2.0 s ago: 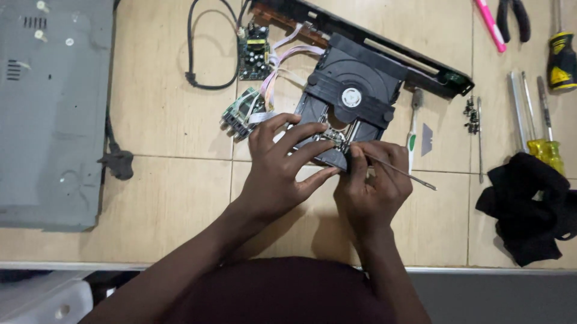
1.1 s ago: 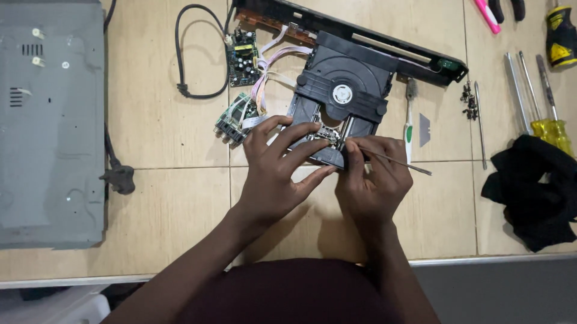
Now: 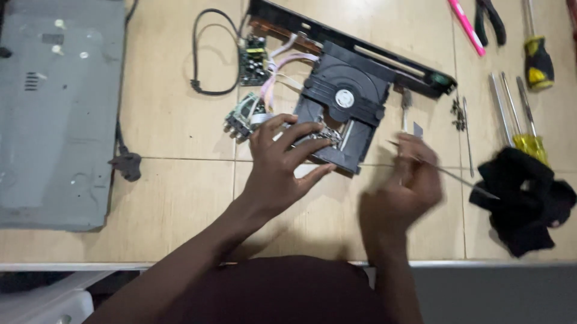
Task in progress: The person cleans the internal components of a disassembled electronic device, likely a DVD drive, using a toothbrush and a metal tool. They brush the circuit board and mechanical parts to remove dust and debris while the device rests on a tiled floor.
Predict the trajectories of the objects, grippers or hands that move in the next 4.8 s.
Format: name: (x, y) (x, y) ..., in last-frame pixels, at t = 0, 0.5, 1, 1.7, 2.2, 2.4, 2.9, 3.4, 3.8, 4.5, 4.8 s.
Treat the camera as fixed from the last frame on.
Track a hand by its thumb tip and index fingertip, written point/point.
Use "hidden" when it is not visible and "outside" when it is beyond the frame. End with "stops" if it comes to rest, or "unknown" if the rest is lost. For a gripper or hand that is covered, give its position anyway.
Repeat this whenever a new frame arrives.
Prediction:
thin metal pick tool: (442, 170) (441, 165) (451, 150) stops
green and white toothbrush: (405, 124) (405, 124) (406, 149) (402, 96) (393, 102) (395, 101) (392, 102) (391, 107) (400, 105) stops
right hand: (406, 145)/(395, 146) (433, 179)/(435, 178) (408, 178)/(415, 173) (440, 65)/(426, 85) (418, 65)/(409, 92) (420, 66)/(409, 86) (416, 65)/(405, 85) (414, 70)/(408, 98) (430, 70)/(414, 96) (435, 69)/(413, 89) (432, 68)/(415, 93)

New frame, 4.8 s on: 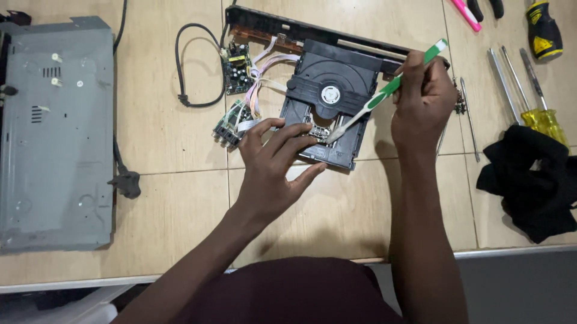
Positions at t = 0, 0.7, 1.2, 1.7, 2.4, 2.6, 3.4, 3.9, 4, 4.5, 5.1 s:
green and white toothbrush: (382, 95) (384, 100) (370, 140) (378, 139) (376, 106) (375, 101) (376, 98) (371, 97) (378, 95) (397, 94) (373, 94)
left hand: (325, 166)/(314, 142) (325, 165)/(311, 143) (322, 165)/(306, 130) (323, 166)/(308, 130) (322, 164)/(308, 153) (323, 165)/(309, 151) (325, 168)/(317, 146) stops
right hand: (414, 56)/(401, 83) (422, 61)/(407, 86) (412, 119)/(411, 136) (426, 120)/(415, 137) (409, 77)/(397, 85) (405, 68)/(392, 71) (405, 60)/(392, 62) (396, 59)/(388, 62) (403, 58)/(394, 59) (431, 62)/(419, 66) (407, 66)/(397, 76)

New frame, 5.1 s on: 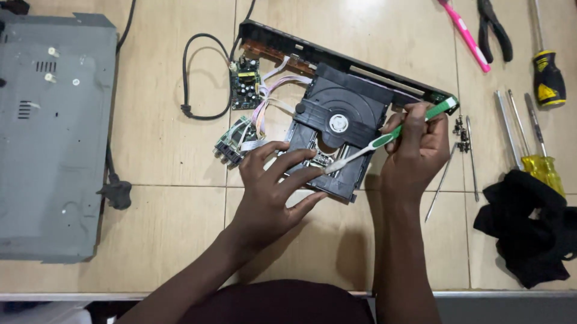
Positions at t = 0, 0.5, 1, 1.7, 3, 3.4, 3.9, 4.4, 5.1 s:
thin metal pick tool: (440, 183) (440, 183) (440, 183) (442, 186) (400, 183) (385, 188) stops
green and white toothbrush: (388, 138) (443, 204) (395, 207) (401, 185) stops
left hand: (326, 194)/(319, 174) (325, 189)/(325, 172) (326, 187)/(329, 170) (322, 191)/(323, 173) (332, 198)/(322, 172) (335, 206)/(320, 173) stops
right hand: (420, 107)/(409, 114) (470, 219)/(458, 224) (398, 221)/(396, 217) (439, 210)/(442, 211) (365, 176)/(371, 175) (349, 173)/(353, 173) stops

